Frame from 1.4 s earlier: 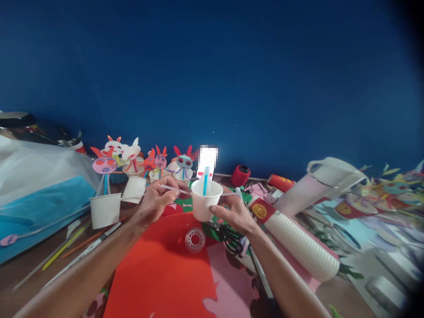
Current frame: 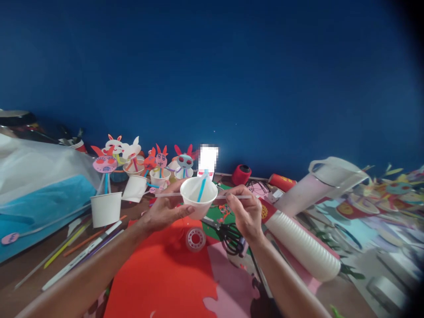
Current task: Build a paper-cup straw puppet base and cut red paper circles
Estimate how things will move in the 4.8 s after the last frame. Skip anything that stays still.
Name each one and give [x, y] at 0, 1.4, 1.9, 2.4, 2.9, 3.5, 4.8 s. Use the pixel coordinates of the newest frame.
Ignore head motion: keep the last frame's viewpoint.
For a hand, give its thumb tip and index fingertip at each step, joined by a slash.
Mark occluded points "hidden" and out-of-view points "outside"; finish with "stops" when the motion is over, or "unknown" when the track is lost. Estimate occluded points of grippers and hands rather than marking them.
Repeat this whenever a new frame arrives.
white paper cup with blue and pink straws: [199, 197] [172, 213] [169, 203] [171, 205] [172, 204] [175, 210] [179, 213]
left hand: [195, 206]/[200, 194] [171, 217]/[170, 199] [168, 211]/[164, 193] [169, 209]/[165, 194] [163, 203]/[170, 196] [167, 206]/[175, 202] [174, 226]/[171, 197]
right hand: [228, 194]/[225, 200] [223, 195]/[219, 196] [202, 211]/[204, 215] [198, 215]/[199, 219] [193, 222]/[193, 227] [188, 229]/[188, 230] [195, 216]/[196, 220]

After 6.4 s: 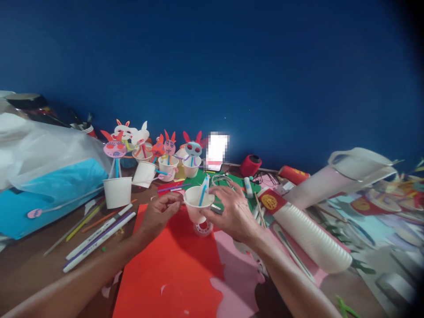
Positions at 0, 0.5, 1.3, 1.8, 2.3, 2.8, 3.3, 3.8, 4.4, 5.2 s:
white paper cup with blue and pink straws: [199, 204] [202, 201] [193, 213] [193, 211] [194, 210] [196, 209] [196, 209] [194, 212] [196, 208] [196, 208]
left hand: [182, 203]/[183, 203] [178, 200]/[180, 199] [188, 201]/[188, 201] [193, 194]/[192, 195] [197, 195]/[196, 196] [194, 193]/[198, 188] [195, 196]/[195, 203] [194, 198]/[190, 204] [192, 197]/[188, 203] [192, 195]/[186, 202]
right hand: [204, 209]/[206, 194] [207, 206]/[208, 189] [196, 219]/[198, 200] [198, 217]/[198, 198] [197, 216]/[198, 197] [200, 212]/[201, 194] [201, 211]/[200, 193] [201, 211]/[200, 194] [202, 210]/[202, 190] [200, 212]/[202, 189]

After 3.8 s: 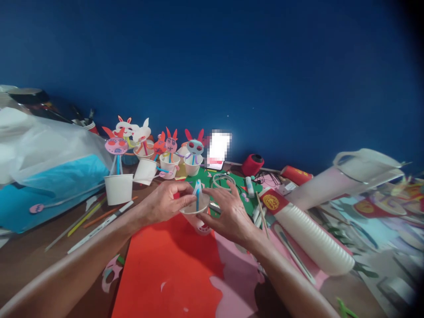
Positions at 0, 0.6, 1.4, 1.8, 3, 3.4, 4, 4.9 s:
white paper cup with blue and pink straws: [195, 210] [197, 207] [197, 206] [197, 207] [194, 204] [196, 203] [192, 192] [209, 183]
left hand: [195, 196]/[191, 203] [193, 195]/[189, 202] [194, 194]/[187, 201] [196, 195]/[194, 193] [194, 189]/[198, 182] [188, 181]/[191, 180] [180, 185]/[181, 182] [179, 168]/[184, 168]
right hand: [202, 210]/[201, 193] [203, 208]/[203, 188] [201, 211]/[203, 187] [202, 210]/[204, 188] [200, 210]/[203, 189] [203, 210]/[205, 186] [212, 200]/[214, 180] [221, 188]/[208, 184]

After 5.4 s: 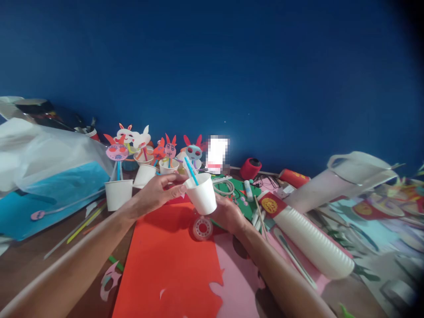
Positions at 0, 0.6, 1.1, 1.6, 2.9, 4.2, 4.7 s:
white paper cup with blue and pink straws: [202, 193] [185, 181] [191, 189] [168, 185] [170, 199] stops
small tape roll: [203, 228] [203, 228] [203, 228] [203, 228] [203, 228] [200, 232] [212, 228]
left hand: [187, 187]/[191, 182] [182, 186]/[179, 170] [192, 196]/[186, 177] [164, 189]/[165, 174] [210, 255]/[198, 272] [190, 203]/[197, 205] [165, 229]/[169, 231]
right hand: [214, 197]/[199, 190] [219, 195]/[213, 192] [226, 190]/[220, 188] [224, 191]/[219, 189] [222, 194]/[217, 192] [203, 233]/[202, 216] [213, 229]/[206, 220]

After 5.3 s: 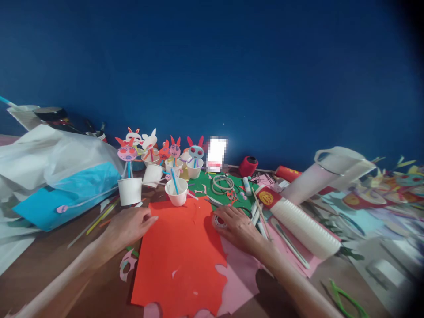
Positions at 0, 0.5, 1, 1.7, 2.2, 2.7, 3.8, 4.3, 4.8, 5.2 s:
small tape roll: [219, 221] [220, 226] [181, 273] [162, 268] [159, 265] [164, 262] [186, 244] [179, 256] [177, 258] [178, 260]
left hand: [156, 215]/[147, 225] [148, 230]/[136, 245] [155, 229]/[150, 237] [154, 225]/[153, 225] [156, 236]/[157, 241] [153, 235]/[157, 231] [166, 242]/[168, 249] [174, 253]/[174, 245] [170, 246]/[179, 247] [174, 251]/[181, 245]
right hand: [219, 225]/[214, 216] [218, 228]/[215, 213] [181, 288]/[181, 243] [158, 283]/[156, 247] [155, 286]/[159, 242] [162, 283]/[164, 243] [184, 259]/[183, 228] [179, 276]/[179, 235] [175, 281]/[177, 236] [181, 284]/[182, 234]

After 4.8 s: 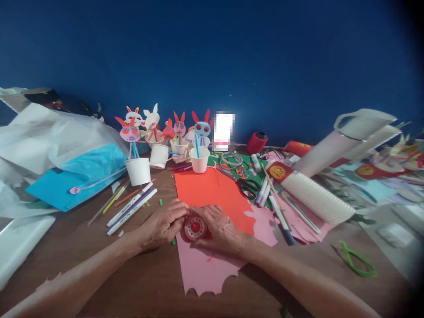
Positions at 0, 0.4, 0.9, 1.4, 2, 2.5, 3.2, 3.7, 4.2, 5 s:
white marker with dark blue cap: [281, 218] [281, 218] [281, 218] [281, 218] [281, 218] [281, 218] [295, 233] [250, 218] [224, 214] [208, 221]
left hand: [185, 219]/[193, 220] [190, 223]/[195, 218] [197, 239]/[202, 219] [198, 241]/[203, 223] [197, 240]/[201, 223] [198, 240]/[203, 221] [196, 239]/[202, 219] [198, 238]/[203, 221] [196, 238]/[200, 222] [195, 238]/[197, 221]
right hand: [193, 248]/[191, 210] [200, 250]/[196, 207] [216, 206]/[212, 193] [213, 211]/[207, 200] [250, 189]/[245, 189] [279, 191]/[273, 191] [279, 208]/[284, 211] [246, 216]/[242, 214] [225, 216]/[221, 214] [214, 225]/[211, 221]

